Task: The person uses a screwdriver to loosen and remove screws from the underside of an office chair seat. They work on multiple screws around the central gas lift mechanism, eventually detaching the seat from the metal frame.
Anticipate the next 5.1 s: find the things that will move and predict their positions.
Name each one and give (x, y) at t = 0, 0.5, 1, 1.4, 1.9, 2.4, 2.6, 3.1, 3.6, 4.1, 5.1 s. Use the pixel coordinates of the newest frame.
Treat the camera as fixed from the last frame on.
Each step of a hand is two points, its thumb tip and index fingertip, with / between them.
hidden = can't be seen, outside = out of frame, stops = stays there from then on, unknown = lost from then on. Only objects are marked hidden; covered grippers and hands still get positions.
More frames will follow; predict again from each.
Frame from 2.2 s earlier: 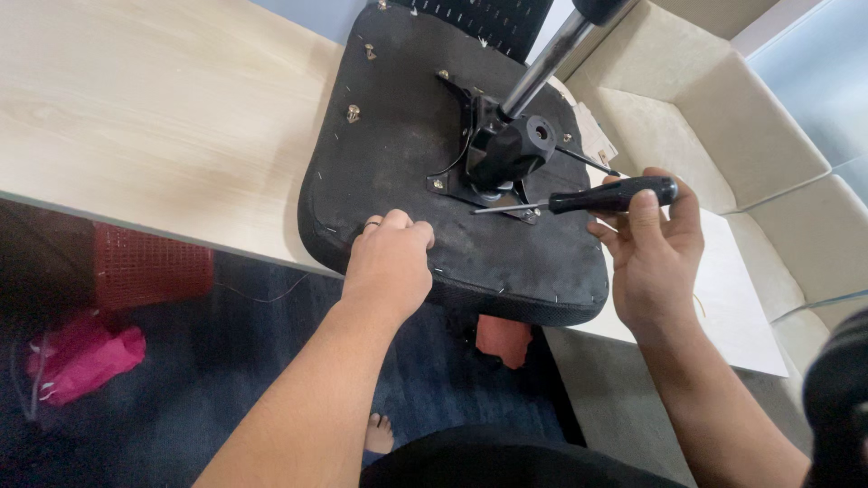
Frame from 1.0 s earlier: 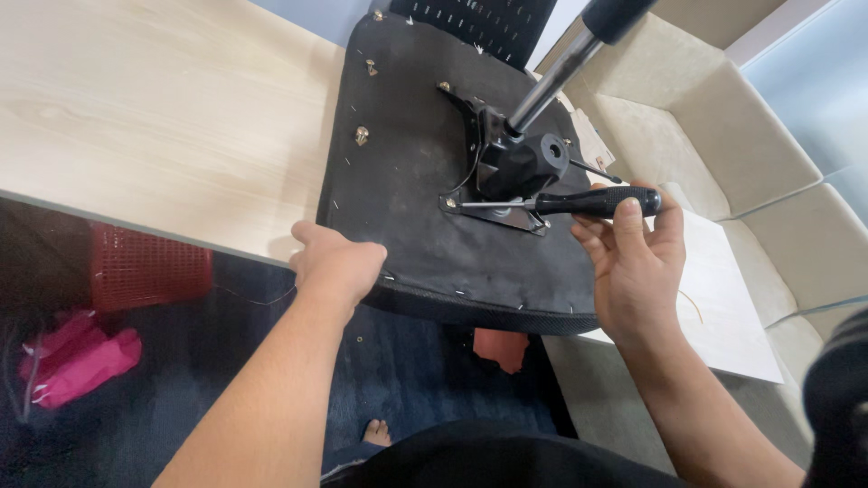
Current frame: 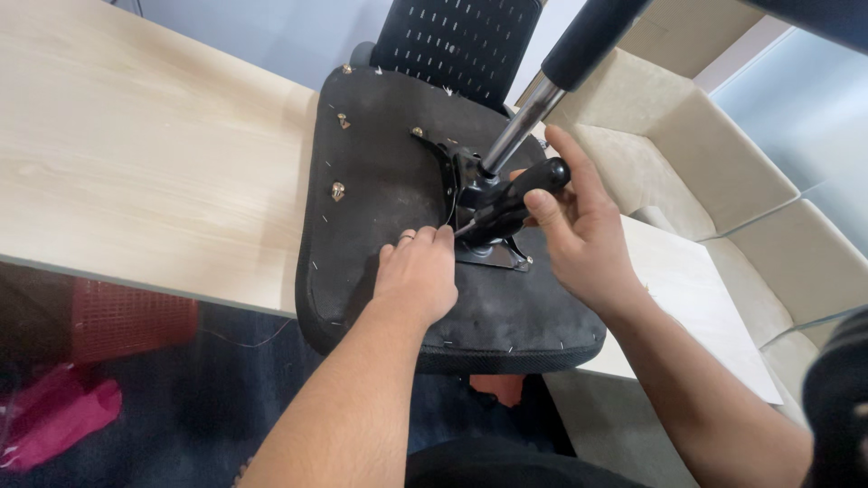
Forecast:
left hand: (438, 275)/(445, 236) (435, 284)/(436, 242) (435, 293)/(433, 240) (434, 290)/(434, 237) (431, 290)/(434, 240) (431, 289)/(432, 238) (429, 287)/(433, 236) (429, 291)/(432, 243) stops
right hand: (534, 194)/(551, 133) (511, 188)/(521, 132) (510, 198)/(526, 160) (545, 183)/(546, 148) (565, 187)/(565, 157) (556, 181)/(555, 150) (563, 178)/(564, 150) (569, 183)/(571, 152) (569, 193)/(566, 167) stops

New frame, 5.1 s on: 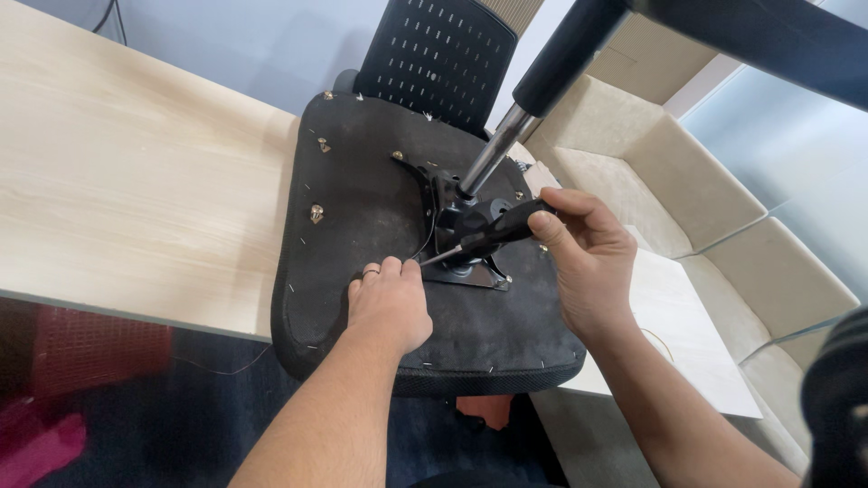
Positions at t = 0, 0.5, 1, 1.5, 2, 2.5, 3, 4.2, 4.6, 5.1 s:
black-handled screwdriver: (492, 233) (492, 226) (490, 223) (485, 226) (485, 220) (475, 221) (477, 227) (476, 225) (477, 218) (481, 216)
left hand: (409, 317)/(408, 271) (411, 312)/(407, 267) (453, 260)/(448, 236) (467, 266)/(460, 230) (458, 258)/(461, 222) (454, 257)/(457, 222) (464, 254)/(448, 230) (465, 251)/(449, 227) (467, 244)/(455, 222) (471, 242)/(458, 217)
right hand: (536, 216)/(541, 193) (540, 217)/(543, 183) (537, 215)/(532, 182) (519, 217)/(520, 189) (506, 222)/(510, 198) (497, 220)/(502, 196) (504, 221)/(503, 199) (498, 212)/(505, 180) stops

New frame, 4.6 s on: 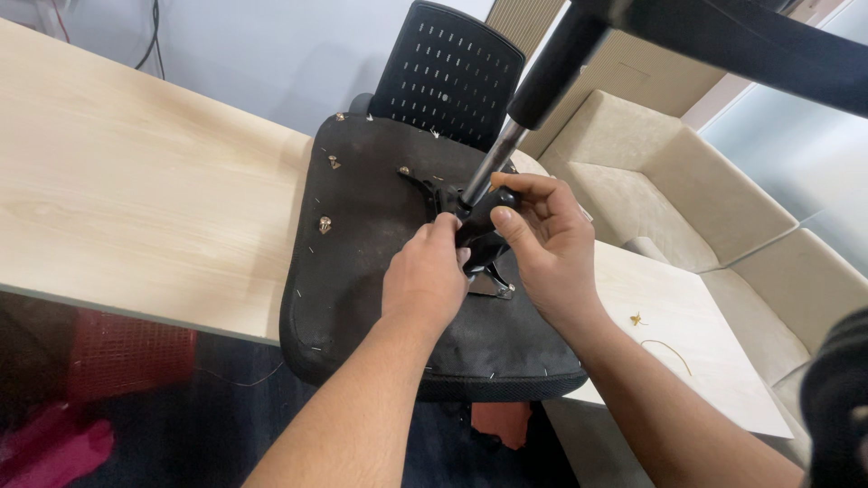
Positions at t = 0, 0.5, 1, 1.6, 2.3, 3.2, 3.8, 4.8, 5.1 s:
left hand: (466, 251)/(455, 230) (470, 249)/(458, 225) (469, 251)/(457, 231) (473, 256)/(458, 232) (477, 256)/(459, 230) (471, 250)/(451, 223) (386, 403)/(369, 393) (271, 471)/(240, 475) (266, 473)/(238, 474)
right hand: (498, 212)/(504, 184) (500, 218)/(501, 187) (514, 210)/(516, 178) (519, 214)/(519, 185) (506, 213)/(509, 186) (509, 218)/(502, 187) (519, 211)/(524, 177) (517, 213)/(518, 189) (525, 206)/(526, 181)

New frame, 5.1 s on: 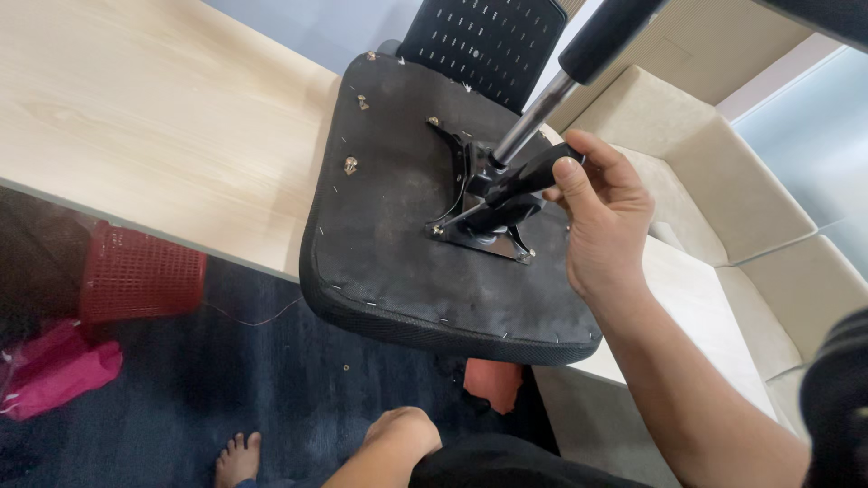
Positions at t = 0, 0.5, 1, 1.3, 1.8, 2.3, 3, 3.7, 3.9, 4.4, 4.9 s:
black-handled screwdriver: (510, 190) (516, 181) (514, 174) (508, 179) (517, 180) (525, 180) (528, 180) (529, 184) (527, 184) (524, 185) (520, 190)
left hand: (263, 407)/(236, 405) (447, 410)/(440, 394) (460, 201)/(472, 196) (484, 211)/(493, 180) (506, 211)/(494, 180) (520, 209)/(501, 176) (515, 205)/(511, 180) (508, 211)/(504, 187) (508, 215)/(503, 187) (506, 213)/(507, 184) (507, 218)/(500, 186)
right hand: (565, 165)/(568, 141) (578, 159)/(582, 133) (564, 158)/(563, 128) (546, 161)/(551, 134) (556, 163)/(564, 135) (559, 164)/(566, 138) (574, 169)/(584, 137) (564, 172)/(574, 145) (562, 171)/(566, 140) (561, 175)/(567, 142) (553, 176)/(561, 146)

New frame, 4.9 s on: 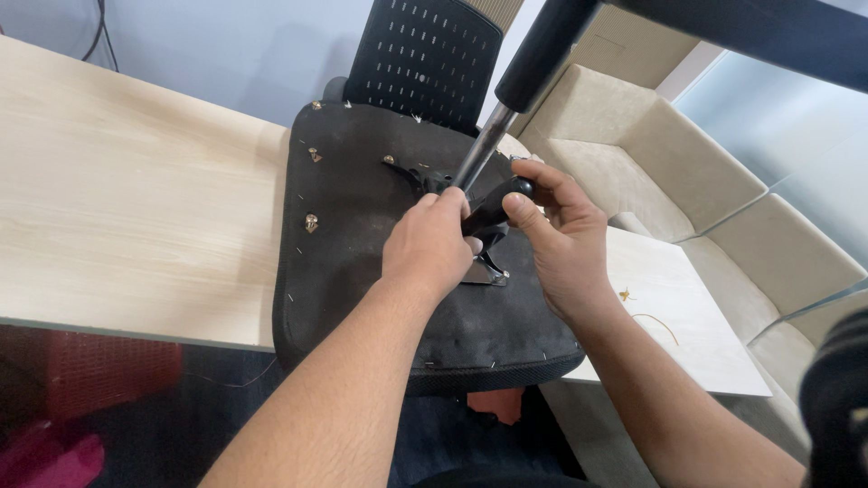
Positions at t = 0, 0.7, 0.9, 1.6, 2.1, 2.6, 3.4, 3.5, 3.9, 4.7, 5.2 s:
black-handled screwdriver: (481, 216) (483, 209) (480, 214) (484, 207) (491, 215) (488, 201) (482, 197) (481, 197) (484, 204) stops
right hand: (509, 199)/(512, 168) (517, 196)/(515, 163) (502, 199)/(503, 167) (515, 193)/(512, 165) (528, 200)/(527, 173) (523, 184)/(521, 159) (515, 184)/(511, 154) (514, 182)/(513, 155) (525, 186)/(518, 160) (521, 175)/(515, 155) (523, 173)/(513, 153)

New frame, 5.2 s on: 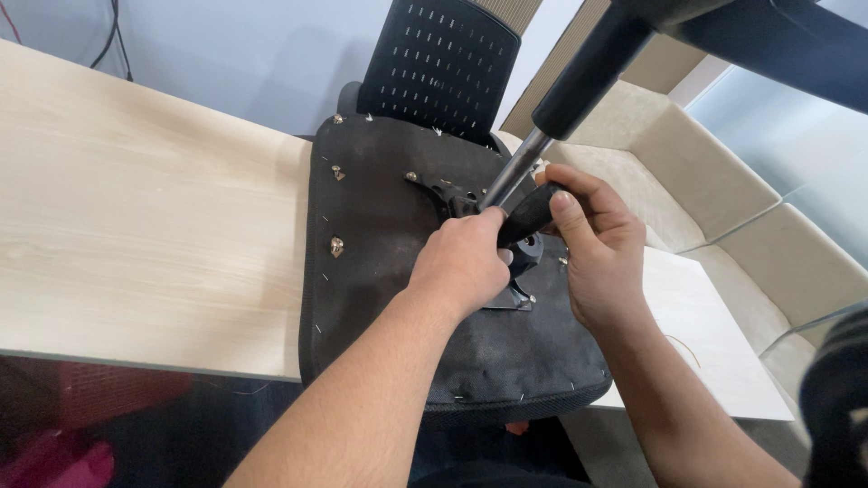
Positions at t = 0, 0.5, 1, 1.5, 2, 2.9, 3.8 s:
black-handled screwdriver: (515, 226) (516, 230) (517, 228) (508, 222) (507, 233) (515, 239) (519, 245)
left hand: (510, 255)/(503, 230) (482, 281)/(477, 248) (447, 291)/(448, 271) (443, 293)/(445, 271) (436, 300)/(438, 275) (444, 290)/(433, 281) (447, 291)/(430, 279)
right hand: (559, 198)/(547, 176) (565, 205)/(559, 177) (569, 200)/(559, 174) (545, 197)/(535, 168) (540, 210)/(526, 185) (549, 218)/(539, 191) (558, 231)/(554, 201)

